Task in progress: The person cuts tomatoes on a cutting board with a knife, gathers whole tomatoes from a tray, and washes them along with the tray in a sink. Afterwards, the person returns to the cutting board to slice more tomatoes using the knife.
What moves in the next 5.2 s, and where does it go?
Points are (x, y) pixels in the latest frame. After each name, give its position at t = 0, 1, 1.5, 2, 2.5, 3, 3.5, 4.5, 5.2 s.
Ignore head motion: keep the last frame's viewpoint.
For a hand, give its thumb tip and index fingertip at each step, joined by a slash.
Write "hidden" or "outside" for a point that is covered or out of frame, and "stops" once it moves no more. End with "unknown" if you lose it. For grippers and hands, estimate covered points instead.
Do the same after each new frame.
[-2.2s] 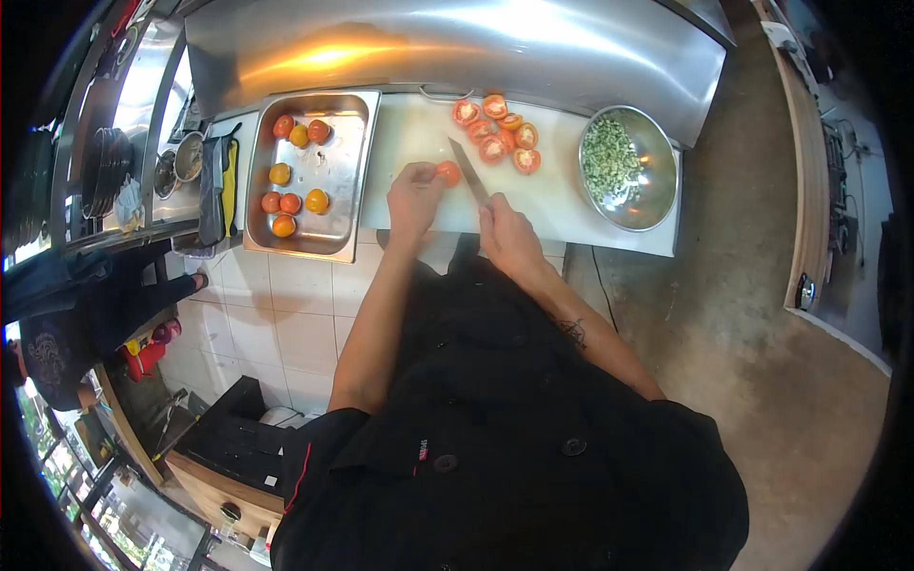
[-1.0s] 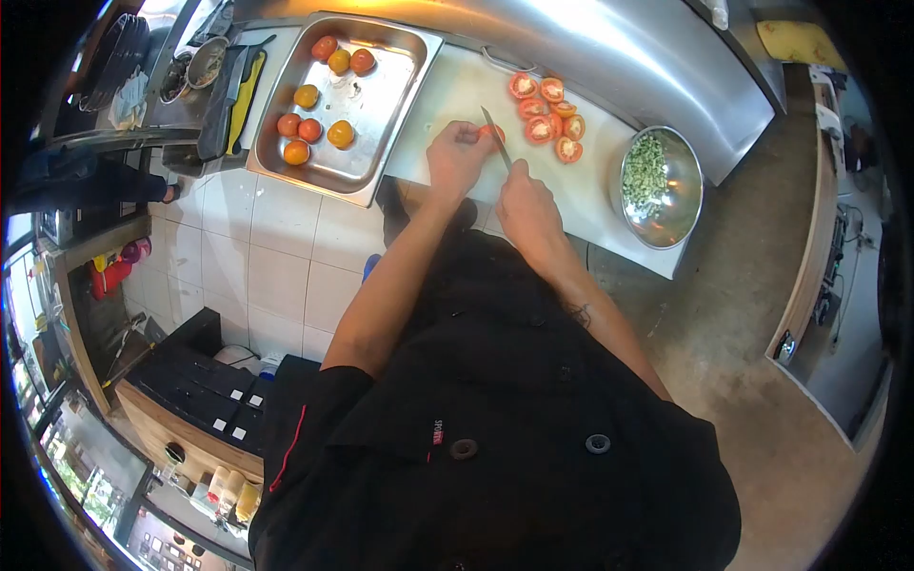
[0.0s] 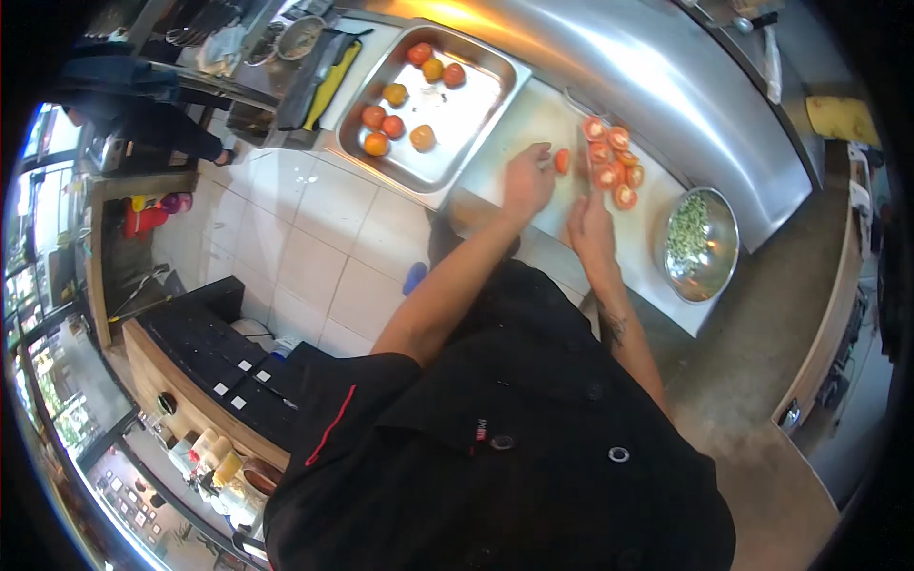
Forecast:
kitchen knife: (586, 171) (563, 169) (562, 165) (568, 163) (558, 174) (542, 175) (535, 181) (587, 197) (586, 199)
red tomato: (420, 54) (424, 58) (421, 58) (529, 153) (530, 166) (526, 167) (523, 167) (512, 171) (511, 170)
left hand: (549, 162)/(545, 150) (419, 63)/(425, 43) (435, 71)/(423, 49) (534, 154)/(527, 140) (525, 167)/(517, 160) (524, 168)/(520, 161) (512, 168)/(511, 158) (520, 183)/(511, 160) (521, 185)/(509, 157)
right hand: (579, 200)/(586, 205) (566, 210)/(571, 220) (564, 206)/(568, 218) (566, 201)/(569, 213) (556, 217)/(562, 225) (542, 216)/(550, 223) (540, 219)/(546, 225) (579, 229)/(582, 245) (580, 232)/(582, 245)

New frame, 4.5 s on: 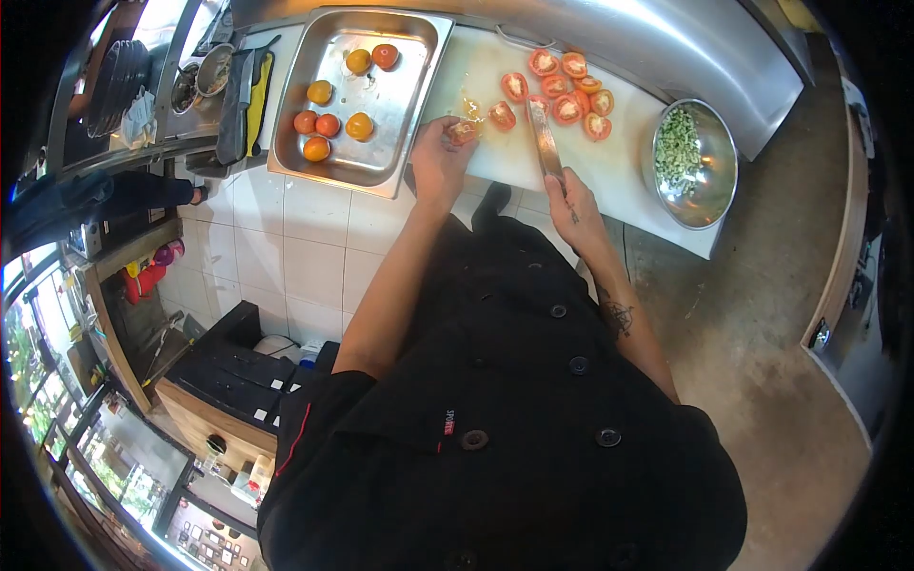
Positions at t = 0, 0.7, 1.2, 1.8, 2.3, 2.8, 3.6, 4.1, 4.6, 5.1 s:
kitchen knife: (546, 144) (545, 146) (553, 146) (538, 141) (581, 138) (591, 147) (552, 107) stops
bunch of red and yellow tomatoes: (327, 128) (327, 128) (327, 128) (377, 62) (325, 141) (314, 141) (318, 131) (321, 122) (348, 109) (313, 124)
left hand: (474, 143)/(457, 122) (476, 145)/(454, 119) (374, 61)/(363, 43) (396, 63)/(379, 50) (342, 147)/(323, 124) (302, 125)/(320, 127) (320, 125)/(294, 104) (332, 131)/(310, 104) (314, 124)/(311, 98) (268, 105)/(298, 95)
right hand: (550, 178)/(559, 193) (553, 180)/(560, 192) (561, 179)/(566, 194) (547, 177)/(554, 192) (575, 174)/(575, 189) (586, 176)/(587, 187) (538, 127)/(556, 98) (332, 129)/(319, 107) (363, 76)/(355, 87) (368, 83)/(351, 99)

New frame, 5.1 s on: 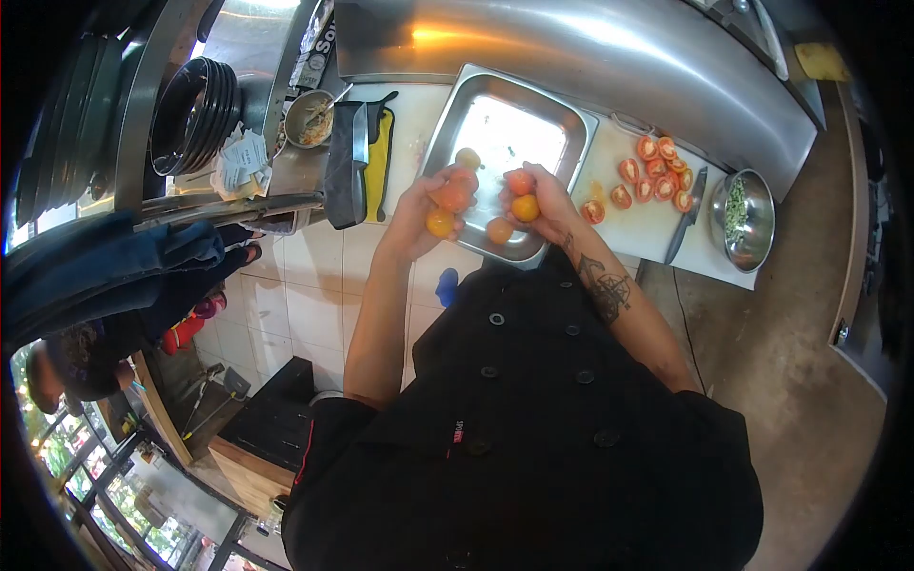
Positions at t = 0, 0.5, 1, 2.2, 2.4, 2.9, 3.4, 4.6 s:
bunch of red and yellow tomatoes: (478, 201) (472, 209) (480, 214) (471, 197) (493, 195) (516, 182) (579, 177) (576, 181)
left hand: (444, 178)/(465, 170) (439, 170)/(466, 174) (464, 174)/(466, 170) (456, 171)/(470, 176) (469, 173)/(485, 178) (509, 202)/(509, 174) (531, 240)/(531, 200) (488, 166)/(473, 143)
right hand: (525, 165)/(506, 177) (494, 204)/(499, 183) (484, 208)/(477, 203) (565, 170)/(555, 168) (531, 160)/(516, 172) (522, 153)/(497, 158) (592, 152)/(560, 150) (591, 155)/(562, 152)

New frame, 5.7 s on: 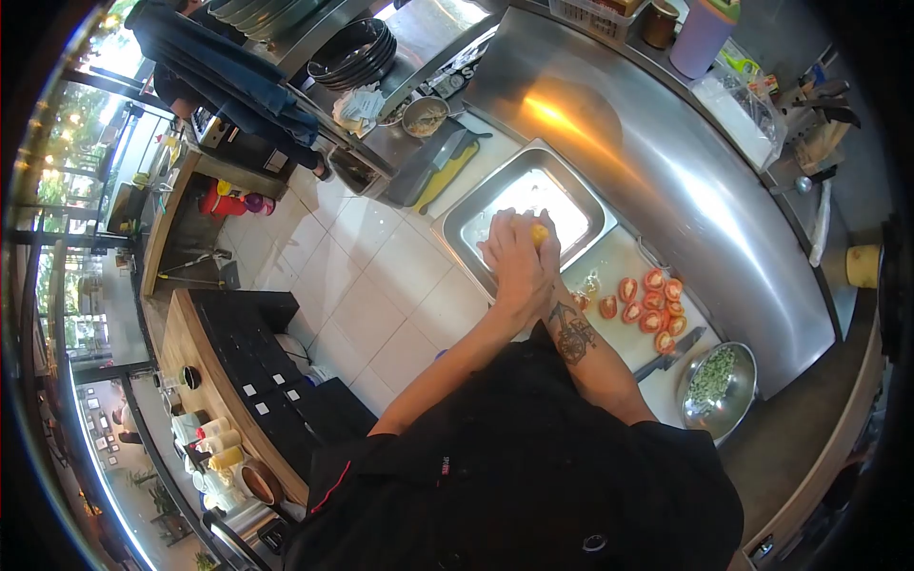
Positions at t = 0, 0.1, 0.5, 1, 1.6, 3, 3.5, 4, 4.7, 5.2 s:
bunch of red and yellow tomatoes: (531, 240) (535, 238) (537, 240) (541, 239) (569, 244) (314, 238) (202, 218) (156, 206) (150, 197) (146, 199)
yellow-green tomato: (538, 233) (542, 234) (520, 204) (551, 193) hidden hidden hidden hidden hidden hidden
left hand: (547, 243)/(527, 214) (551, 240)/(535, 212) (528, 228)/(515, 204) (509, 203)/(522, 207) (557, 209)/(551, 191) (285, 317)/(290, 317) (217, 280)/(222, 283) (146, 239)/(149, 240) (129, 215)/(130, 216) (128, 213)/(129, 213)
right hand: (552, 214)/(518, 214) (554, 213)/(524, 212) (557, 207)/(534, 211) (561, 214)/(539, 215) (593, 219)/(561, 210) (311, 207)/(292, 227) (201, 199)/(194, 217) (157, 194)/(152, 205) (151, 186)/(146, 198) (148, 189)/(142, 199)

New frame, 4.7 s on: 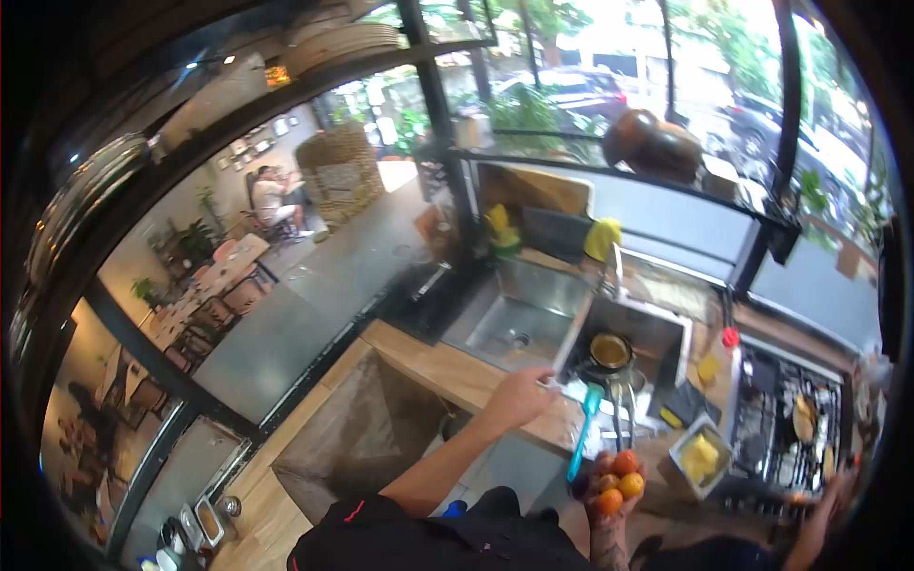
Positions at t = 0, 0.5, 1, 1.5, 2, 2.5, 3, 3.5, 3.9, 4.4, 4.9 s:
bunch of red and yellow tomatoes: (615, 481) (618, 397) (648, 402) (646, 428) (593, 296) (518, 296) (529, 274) stops
small steel bowl: (628, 383) (628, 383) (628, 383) (628, 383) (628, 383) (628, 383) (628, 383) (636, 374) (626, 333) (622, 332) (612, 324)
left hand: (557, 388)/(552, 373) (557, 351)/(554, 338) (578, 399)/(578, 389) (609, 373)/(611, 368) (600, 404)/(601, 366) (528, 327)/(529, 338) (542, 319)/(544, 318) (610, 291)/(614, 292) (607, 321)/(609, 314) (612, 318)/(616, 312) (606, 310)/(611, 306)
right hand: (647, 464)/(614, 455) (634, 428)/(606, 416) (651, 451)/(620, 434) (652, 499)/(635, 467) (619, 392)/(597, 381) (527, 327)/(527, 337) (597, 338)/(600, 347) (656, 362)/(655, 368) (635, 339)/(636, 345) (613, 347)/(617, 357) (593, 351)/(599, 333)

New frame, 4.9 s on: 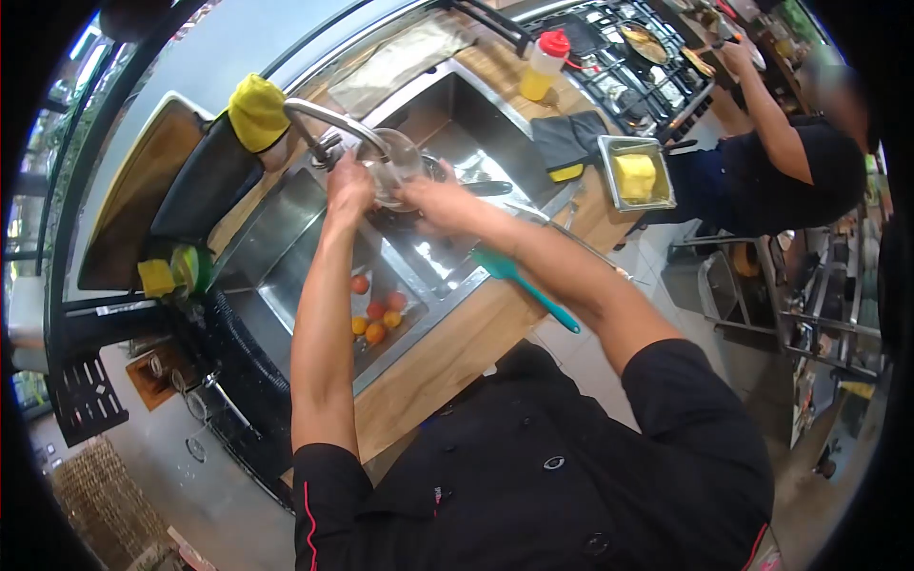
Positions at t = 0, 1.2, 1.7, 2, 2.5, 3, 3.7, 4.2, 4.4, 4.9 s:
small steel bowl: (390, 168) (430, 187) (417, 151) (396, 149) (434, 178) (416, 186) (427, 172) (391, 214) (371, 230) (373, 246)
red tomato: (358, 284) (358, 284) (358, 284) (358, 284) (358, 284) (358, 284) (346, 274) (337, 266) (323, 243) (368, 235)
left hand: (369, 168)/(364, 157) (421, 160)/(416, 163) (414, 167)/(398, 154) (385, 165)/(360, 147) (406, 186)/(400, 174) (433, 190)/(404, 159) (355, 190)/(355, 194) (345, 263)/(340, 257) (334, 243)/(328, 234) (372, 334)/(340, 307)
right hand: (418, 218)/(395, 196) (456, 173)/(424, 161) (424, 149)/(441, 125) (399, 177)/(399, 177) (407, 159)/(401, 148) (411, 148)/(409, 143) (443, 134)/(433, 150) (418, 234)/(408, 230) (410, 260)/(391, 260) (412, 280)/(397, 276)

